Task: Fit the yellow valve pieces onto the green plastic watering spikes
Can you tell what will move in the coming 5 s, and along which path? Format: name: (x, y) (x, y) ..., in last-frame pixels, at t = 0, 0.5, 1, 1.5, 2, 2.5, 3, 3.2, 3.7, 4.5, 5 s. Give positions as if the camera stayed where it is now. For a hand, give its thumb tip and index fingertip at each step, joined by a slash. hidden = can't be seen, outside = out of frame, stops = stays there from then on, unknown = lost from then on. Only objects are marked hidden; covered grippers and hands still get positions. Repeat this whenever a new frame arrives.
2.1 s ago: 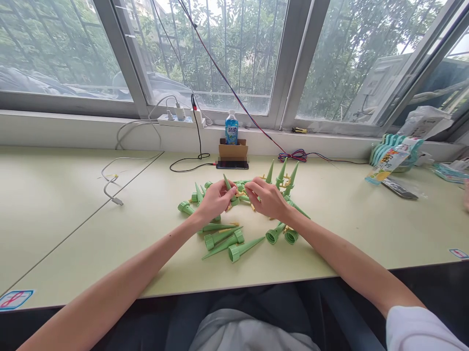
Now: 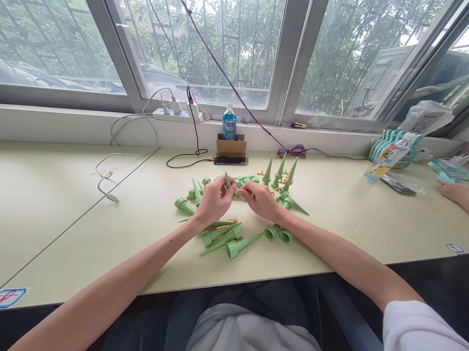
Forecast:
right hand: (239, 191)/(244, 197) (237, 193)/(247, 200) (238, 192)/(250, 204) (237, 196)/(249, 203) (238, 196)/(243, 201) (238, 195)/(238, 197) (238, 195)/(249, 204) stops

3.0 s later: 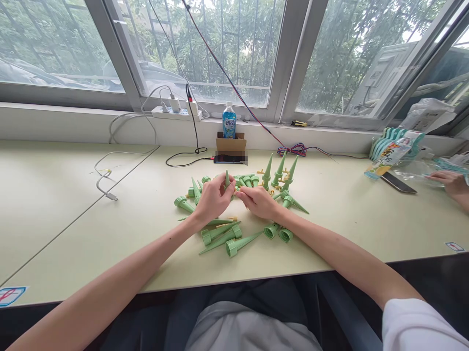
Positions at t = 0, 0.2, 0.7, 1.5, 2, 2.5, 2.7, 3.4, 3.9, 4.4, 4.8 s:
left hand: (236, 183)/(234, 187) (236, 182)/(234, 187) (237, 183)/(235, 189) (239, 185)/(235, 191) stops

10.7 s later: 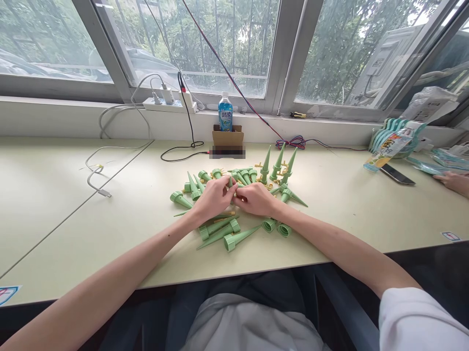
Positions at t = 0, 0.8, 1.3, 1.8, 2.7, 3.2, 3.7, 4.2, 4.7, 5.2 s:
green plastic watering spike: (231, 183) (231, 185) (231, 185) (229, 184) (228, 184) (227, 183) (228, 183) (229, 185) (237, 188) (256, 167)
left hand: (238, 186)/(235, 190) (238, 185)/(235, 190) (237, 184)/(234, 189) (235, 183)/(231, 191) (235, 185)/(231, 191) (233, 183)/(231, 189) (233, 183)/(231, 189) (234, 178)/(228, 190) (241, 181)/(243, 190) (238, 178)/(241, 180)
right hand: (233, 197)/(242, 204) (234, 195)/(242, 203) (232, 195)/(241, 202) (232, 196)/(241, 201) (232, 196)/(241, 201) (233, 197)/(241, 201) (233, 195)/(243, 201) (232, 191)/(238, 192) (234, 190)/(237, 192) (252, 167)/(254, 170)

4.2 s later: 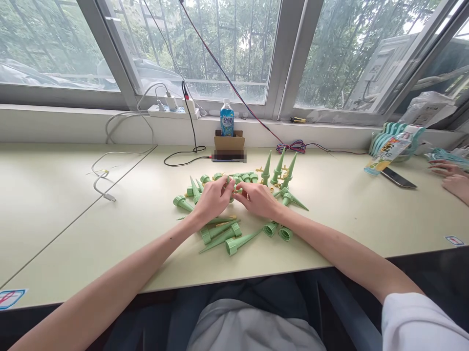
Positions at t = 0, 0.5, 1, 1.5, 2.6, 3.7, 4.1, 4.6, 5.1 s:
green plastic watering spike: (231, 189) (239, 192) (258, 171) (262, 165) (267, 164) (259, 173) stops
left hand: (235, 182)/(230, 193) (242, 185)/(245, 194) (239, 182)/(242, 183) (240, 183)/(242, 187) (244, 189)/(242, 193) (244, 191)/(243, 193) (245, 192)/(243, 194) (246, 193)/(243, 195) (246, 195)/(243, 198)
right hand: (234, 195)/(240, 196) (236, 194)/(238, 196) (254, 171)/(255, 174) (264, 163)/(265, 165) (263, 164)/(264, 168) (257, 171)/(256, 175) stops

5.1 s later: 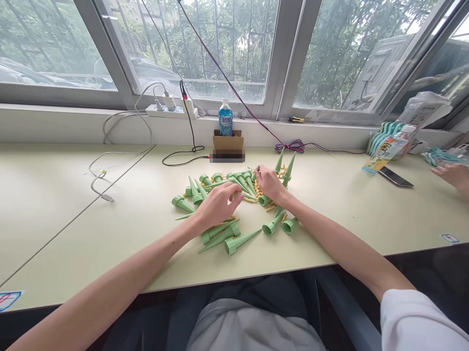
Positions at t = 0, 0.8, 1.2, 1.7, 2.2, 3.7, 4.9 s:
green plastic watering spike: (240, 243) (240, 243) (240, 243) (240, 243) (240, 243) (246, 230) (236, 196)
left hand: (245, 195)/(242, 198) (245, 197)/(242, 202) (245, 198)/(243, 204) (244, 198)/(243, 204) (249, 203)/(243, 209) (247, 234)/(242, 233) (241, 196)/(238, 199)
right hand: (255, 171)/(255, 176) (251, 173)/(253, 180) (252, 174)/(254, 177) (251, 174)/(253, 179) (252, 174)/(253, 179) (256, 168)/(255, 165) (255, 171)/(254, 177)

